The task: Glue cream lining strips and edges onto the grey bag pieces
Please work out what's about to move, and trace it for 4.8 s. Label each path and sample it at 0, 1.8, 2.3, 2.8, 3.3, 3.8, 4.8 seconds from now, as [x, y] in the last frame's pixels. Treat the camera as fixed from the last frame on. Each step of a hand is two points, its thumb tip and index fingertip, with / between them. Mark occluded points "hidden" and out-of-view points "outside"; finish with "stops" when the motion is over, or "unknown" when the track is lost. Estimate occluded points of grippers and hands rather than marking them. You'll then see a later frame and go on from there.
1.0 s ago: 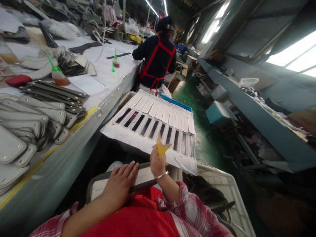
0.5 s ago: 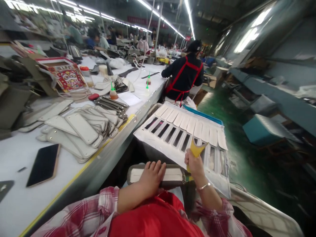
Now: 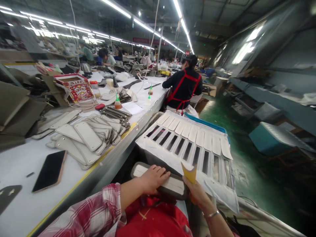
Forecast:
yellow plastic scraper: [190, 176] [142, 148] [152, 140] [147, 144] [136, 147] [143, 141] [129, 154]
grey bag body with cream lining: [159, 180] [147, 173] [149, 170] [150, 171] [147, 172] [149, 170] [148, 174]
left hand: [162, 198]/[171, 174] [139, 164]/[142, 159] [139, 165]/[142, 158] [140, 165]/[142, 158] [140, 166]/[142, 160] [139, 166]/[142, 158] [139, 164]/[142, 161]
right hand: [183, 177]/[181, 180] [131, 146]/[132, 149] [144, 136]/[145, 140] [140, 139]/[140, 145] [127, 146]/[130, 150] [135, 139]/[137, 143] [123, 153]/[124, 155]

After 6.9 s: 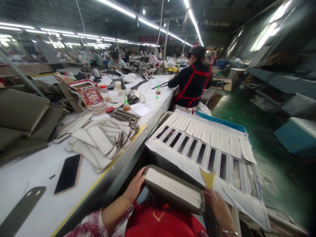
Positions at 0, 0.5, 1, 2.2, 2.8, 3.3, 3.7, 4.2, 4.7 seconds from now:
left hand: [144, 175]/[146, 167] [146, 170]/[149, 165] [150, 172]/[151, 166] [134, 178]/[139, 176] [140, 175]/[145, 175] [139, 173]/[144, 173] unknown
right hand: [210, 189]/[205, 189] [208, 196]/[200, 194] [214, 203]/[200, 198] [200, 210]/[200, 199] [199, 212]/[201, 219] [201, 213]/[203, 221] [197, 210]/[202, 217] [201, 215]/[203, 221] [202, 213]/[205, 218]

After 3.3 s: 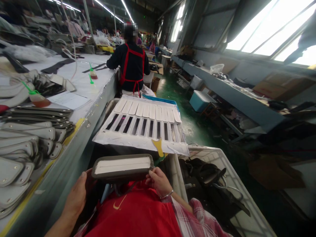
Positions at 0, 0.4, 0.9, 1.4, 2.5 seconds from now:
right hand: [150, 170]/[153, 174] [148, 169]/[153, 172] [150, 171]/[153, 174] [151, 169]/[155, 171] [154, 166]/[155, 167]

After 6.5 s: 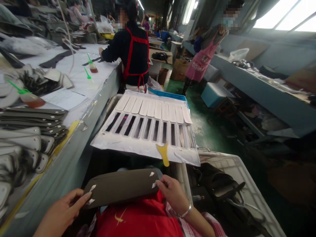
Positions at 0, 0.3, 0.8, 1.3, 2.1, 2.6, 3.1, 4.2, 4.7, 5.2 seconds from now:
left hand: [92, 195]/[88, 198] [88, 186]/[87, 196] [87, 186]/[82, 197] [85, 188]/[82, 197] [155, 198]/[155, 169] [156, 192]/[156, 172] [155, 190]/[155, 171] [151, 193]/[156, 179] stops
right hand: [158, 181]/[162, 189] [155, 180]/[160, 189] [152, 180]/[159, 188] [151, 182]/[158, 190] [157, 183]/[162, 190] [158, 184]/[162, 191] [159, 185]/[163, 191] [163, 175]/[164, 179] [162, 173]/[162, 177] [161, 181]/[164, 188]

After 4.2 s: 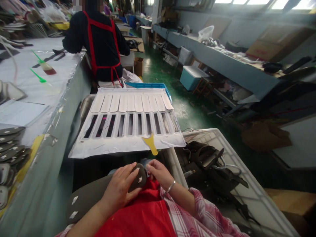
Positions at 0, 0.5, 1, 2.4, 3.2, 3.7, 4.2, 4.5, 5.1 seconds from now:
grey bag body with cream lining: [108, 197] [112, 194] [110, 198] [113, 199] [95, 198] [91, 197] [92, 198] [92, 200] [94, 199]
studded grey and cream base panel: [107, 192] [111, 189] [110, 191] [112, 189] [93, 192] [91, 191] [92, 192] [91, 193] [94, 192]
left hand: [137, 186]/[139, 171] [139, 185]/[141, 171] [137, 184]/[141, 171] [91, 193]/[85, 185] [57, 206]/[58, 218] [55, 205]/[57, 218] [58, 205]/[56, 219] [58, 208]/[50, 217] [58, 208]/[67, 190]
right hand: [146, 165]/[148, 168] [144, 164]/[147, 168] [144, 171]/[149, 177] [142, 176]/[142, 165] [101, 205]/[95, 179] [97, 206]/[92, 179] [97, 205]/[92, 180] [97, 207]/[92, 180] [70, 223]/[69, 190]

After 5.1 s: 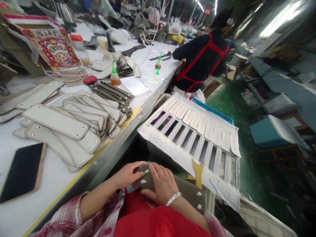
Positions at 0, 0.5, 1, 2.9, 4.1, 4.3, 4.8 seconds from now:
grey bag body with cream lining: [169, 193] [169, 194] [170, 197] [172, 194] [168, 188] [170, 201] [173, 203]
studded grey and cream base panel: [170, 187] [169, 188] [170, 187] [173, 189] [169, 184] [171, 194] [174, 194]
left hand: [144, 174]/[149, 164] [145, 175]/[149, 166] [151, 186]/[154, 160] [167, 203]/[170, 173] [165, 204]/[165, 175] [167, 217]/[169, 176] [169, 209]/[172, 178]
right hand: [144, 191]/[149, 165] [142, 189]/[147, 167] [177, 212]/[182, 176] [183, 196]/[182, 178] [174, 195]/[173, 175] [177, 216]/[178, 178] [176, 218]/[182, 181]

